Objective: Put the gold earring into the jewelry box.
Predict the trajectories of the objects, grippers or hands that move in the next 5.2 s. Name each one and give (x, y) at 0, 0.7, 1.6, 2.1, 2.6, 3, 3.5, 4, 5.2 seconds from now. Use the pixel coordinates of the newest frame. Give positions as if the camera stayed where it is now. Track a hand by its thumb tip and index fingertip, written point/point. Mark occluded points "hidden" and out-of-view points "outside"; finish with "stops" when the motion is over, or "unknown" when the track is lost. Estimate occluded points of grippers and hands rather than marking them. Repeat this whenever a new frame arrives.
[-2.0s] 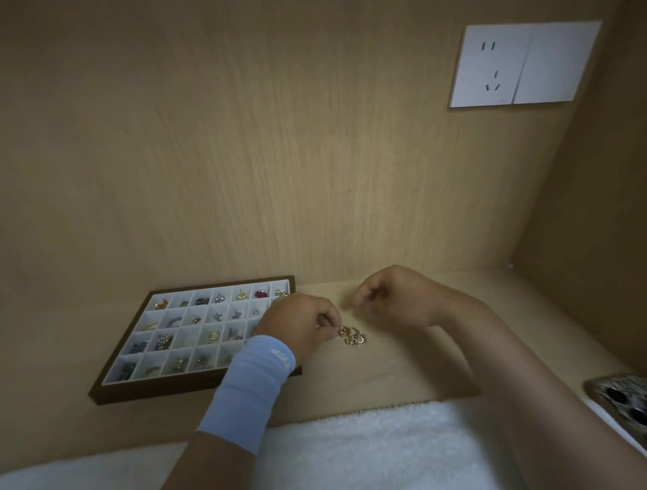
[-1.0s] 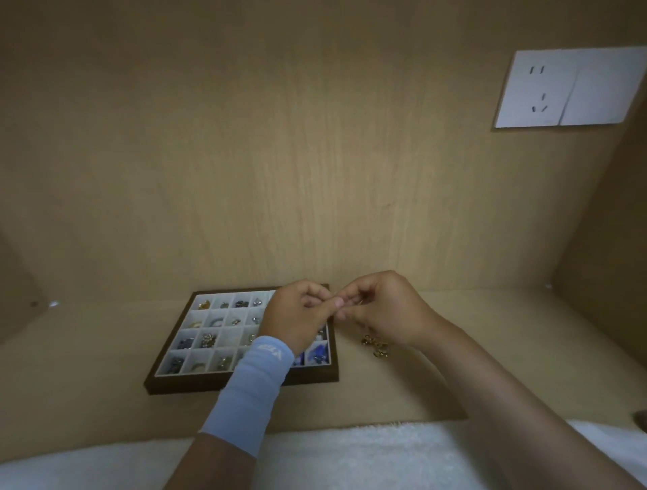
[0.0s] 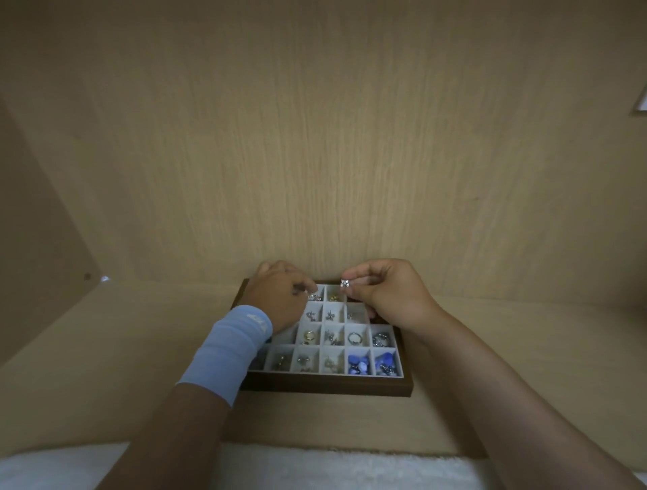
small gold stud earring: (345, 284) (306, 265) (325, 300) (302, 252) (307, 251) (331, 307) hidden hidden hidden
left hand: (302, 288)/(318, 289) (303, 266)/(303, 263) (331, 307)/(331, 293) (299, 255)/(303, 251) (302, 255)/(301, 247) (318, 304)/(323, 290) (284, 281)/(298, 278) (422, 326)/(425, 329) (459, 337)/(455, 340)
right hand: (345, 291)/(344, 282) (311, 266)/(306, 263) (328, 299)/(328, 304) (305, 250)/(302, 251) (311, 246)/(305, 257) (332, 307)/(333, 310) (337, 310)/(333, 307) (458, 330)/(437, 327) (454, 333)/(447, 336)

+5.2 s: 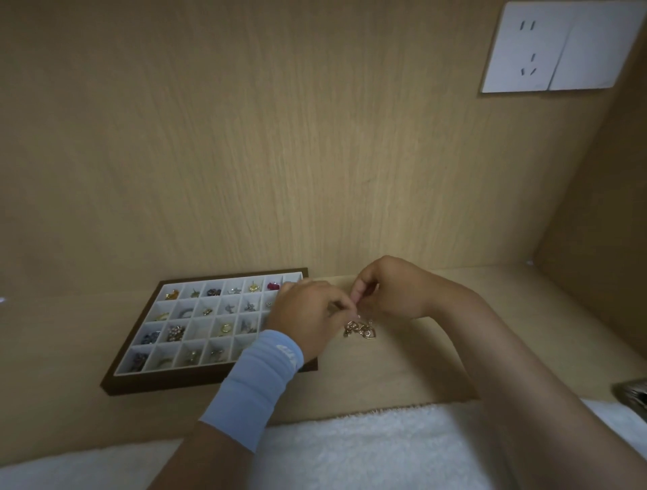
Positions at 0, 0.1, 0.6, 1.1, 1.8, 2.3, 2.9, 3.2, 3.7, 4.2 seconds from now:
tiny gold earring: (357, 309) (343, 286) (261, 275) (159, 258) (191, 299) (165, 254) (151, 235) (149, 236) (195, 310) hidden
left hand: (359, 308)/(357, 311) (338, 282)/(342, 287) (259, 270)/(265, 273) (162, 257)/(171, 266) (165, 292)/(178, 285) (162, 253)/(174, 258) (145, 240)/(148, 236) (144, 239)/(144, 230) (180, 298)/(192, 291) (198, 281)/(214, 276)
right hand: (359, 305)/(351, 308) (350, 288)/(341, 289) (262, 279)/(262, 275) (162, 260)/(161, 256) (190, 295)/(190, 300) (165, 255)/(165, 254) (153, 230)/(149, 238) (154, 230)/(147, 239) (202, 300)/(210, 307) (251, 271)/(250, 278)

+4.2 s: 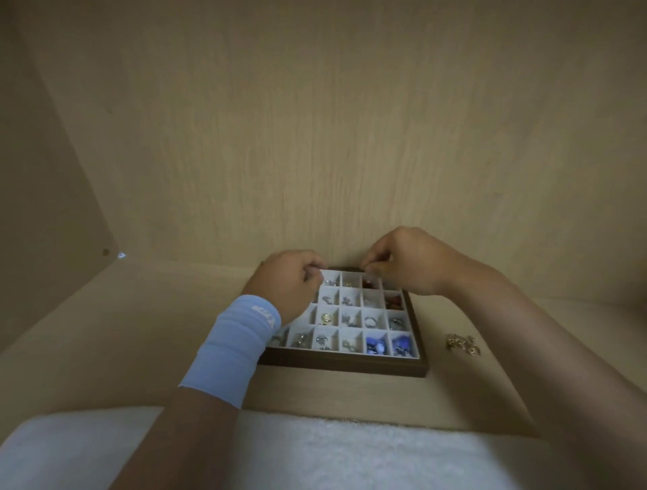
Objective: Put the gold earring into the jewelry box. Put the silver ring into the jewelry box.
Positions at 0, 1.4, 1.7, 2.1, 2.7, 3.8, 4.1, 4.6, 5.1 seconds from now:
ornate metal ring: (455, 341) (431, 287) (356, 280) (314, 305) (310, 317) stops
shiny open metal ring: (471, 348) (471, 348) hidden hidden hidden (465, 345) (461, 350) (428, 287) (319, 258)
left hand: (316, 267)/(328, 265) (432, 294)/(432, 292) (333, 282)/(340, 296) (287, 296)/(302, 297) (300, 307)/(311, 309) (467, 335)/(457, 338) (468, 339)/(459, 340) (429, 278)/(427, 278) (307, 264)/(307, 261)
right hand: (367, 267)/(363, 273) (436, 285)/(431, 287) (365, 275)/(363, 278) (315, 291)/(321, 307) (337, 285)/(335, 293) (467, 335)/(457, 329) (457, 325)/(452, 318) (442, 287)/(424, 290) (339, 253)/(334, 255)

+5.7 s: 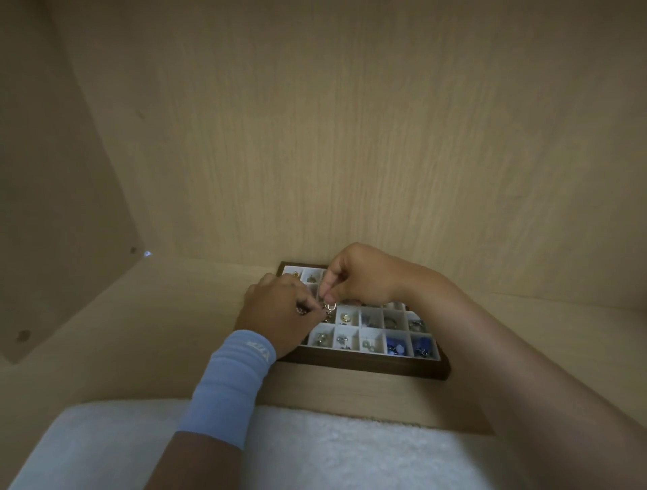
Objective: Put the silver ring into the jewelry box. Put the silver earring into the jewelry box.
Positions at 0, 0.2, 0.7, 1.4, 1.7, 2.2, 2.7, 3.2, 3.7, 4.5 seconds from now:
small silver earring: hidden hidden hidden hidden (450, 342) (424, 279) (379, 264) (390, 300) hidden hidden
left hand: (326, 308)/(321, 313) (302, 297)/(312, 296) (316, 314)/(324, 316) (451, 330)/(451, 322) (450, 331)/(451, 325) (427, 284)/(421, 281) (372, 262)/(380, 263) (371, 290)/(371, 275) (346, 321)/(313, 276) (315, 344)/(284, 283)
right hand: (324, 299)/(320, 298) (321, 307)/(314, 303) (350, 294)/(339, 286) (450, 344)/(447, 341) (452, 351)/(447, 342) (422, 277)/(420, 263) (383, 261)/(382, 267) (390, 292)/(396, 296) (398, 345)/(407, 294) (392, 356)/(416, 288)

